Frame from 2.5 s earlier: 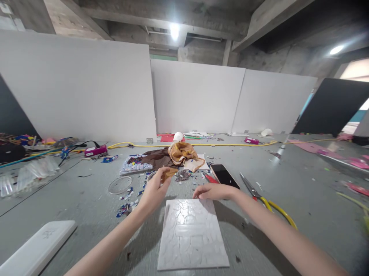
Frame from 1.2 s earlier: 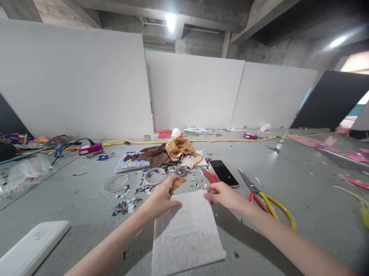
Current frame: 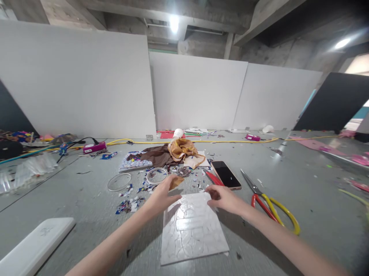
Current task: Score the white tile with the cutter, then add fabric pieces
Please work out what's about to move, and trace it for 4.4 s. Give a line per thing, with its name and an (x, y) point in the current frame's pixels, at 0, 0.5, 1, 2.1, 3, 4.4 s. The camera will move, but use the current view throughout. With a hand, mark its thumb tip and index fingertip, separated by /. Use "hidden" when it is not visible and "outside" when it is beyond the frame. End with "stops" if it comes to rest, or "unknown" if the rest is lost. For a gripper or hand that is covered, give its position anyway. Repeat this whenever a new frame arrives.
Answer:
small tan fabric piece: (176, 182) (176, 183) (186, 199) (191, 206) (190, 213) (190, 214)
left hand: (180, 196)/(180, 178) (180, 195)/(181, 180) (183, 196)/(188, 192) (189, 207)/(189, 204) (184, 222)/(194, 212) (183, 216)/(190, 211)
right hand: (209, 204)/(205, 194) (208, 204)/(205, 205) (208, 189)/(205, 188) (197, 201)/(196, 206) (195, 208)/(197, 214) (197, 208)/(199, 215)

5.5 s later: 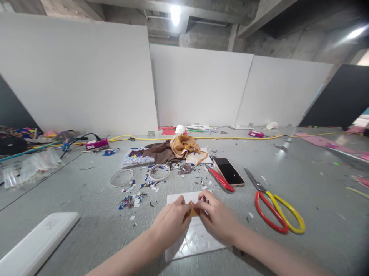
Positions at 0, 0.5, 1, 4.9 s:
small tan fabric piece: (194, 210) (193, 210) (192, 209) (188, 164)
red and yellow scissors: (268, 199) (268, 199) (268, 199) (231, 196)
left hand: (185, 213)/(192, 215) (183, 216)/(187, 220) (182, 224)/(187, 223) (189, 166)/(187, 165)
right hand: (200, 209)/(193, 212) (199, 210)/(193, 212) (200, 210)/(194, 212) (222, 202)/(221, 196)

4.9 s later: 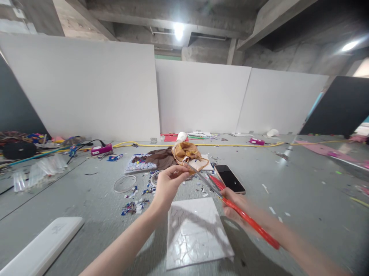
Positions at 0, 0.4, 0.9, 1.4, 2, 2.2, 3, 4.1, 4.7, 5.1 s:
small tan fabric piece: (190, 172) (190, 172) (187, 173) (187, 175) (187, 176) (187, 176) (189, 178) (180, 164) (180, 161) (180, 159)
red and yellow scissors: (229, 203) (229, 204) (229, 203) (228, 203) (227, 203) (227, 203) (225, 204) (214, 187) stops
left hand: (191, 173)/(189, 173) (190, 173)/(188, 173) (189, 172)/(180, 169) (188, 172)/(181, 169) (188, 171)/(185, 170) (188, 171)/(186, 171) (191, 174)/(190, 176) (184, 161)/(181, 161) (185, 158)/(179, 156) (183, 158)/(177, 159)
right hand: (222, 209)/(221, 204) (222, 209)/(222, 203) (222, 209)/(222, 204) (220, 210)/(222, 205) (217, 209)/(222, 205) (217, 208)/(222, 204) (221, 216)/(221, 208) (207, 189)/(211, 191) stops

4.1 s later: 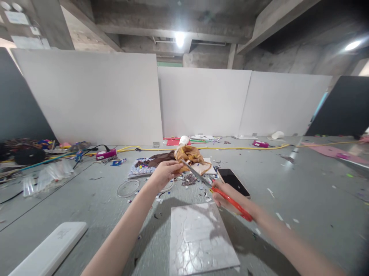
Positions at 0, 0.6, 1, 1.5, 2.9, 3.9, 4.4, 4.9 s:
left hand: (186, 164)/(184, 165) (187, 162)/(182, 159) (185, 162)/(180, 162) (185, 164)/(188, 161) (189, 166)/(193, 162) (190, 167)/(192, 165) stops
right hand: (210, 193)/(214, 195) (209, 194)/(214, 195) (207, 193)/(214, 198) (206, 194)/(214, 200) (208, 196)/(210, 206) (211, 192)/(214, 207) unknown

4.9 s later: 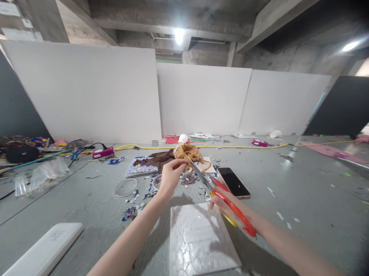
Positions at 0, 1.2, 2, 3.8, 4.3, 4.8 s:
red and yellow scissors: (219, 195) (218, 195) (217, 195) hidden (217, 196) (213, 186)
left hand: (188, 164)/(189, 163) (190, 166)/(190, 164) (189, 162)/(187, 163) (192, 164)/(186, 167) (194, 167)/(188, 170) (190, 168)/(185, 170)

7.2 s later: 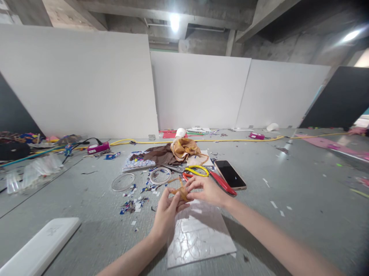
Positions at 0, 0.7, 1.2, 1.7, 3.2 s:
small tan fabric piece: (181, 193) (181, 195) (181, 195) (194, 214) (195, 215)
left hand: (183, 191)/(177, 194) (182, 191)/(177, 196) (182, 192)/(178, 195) (178, 211)/(186, 210) (190, 220)/(193, 227)
right hand: (186, 197)/(186, 196) (190, 175)/(186, 173) (182, 192)/(184, 192) (196, 207)/(197, 211) (198, 210)/(197, 211)

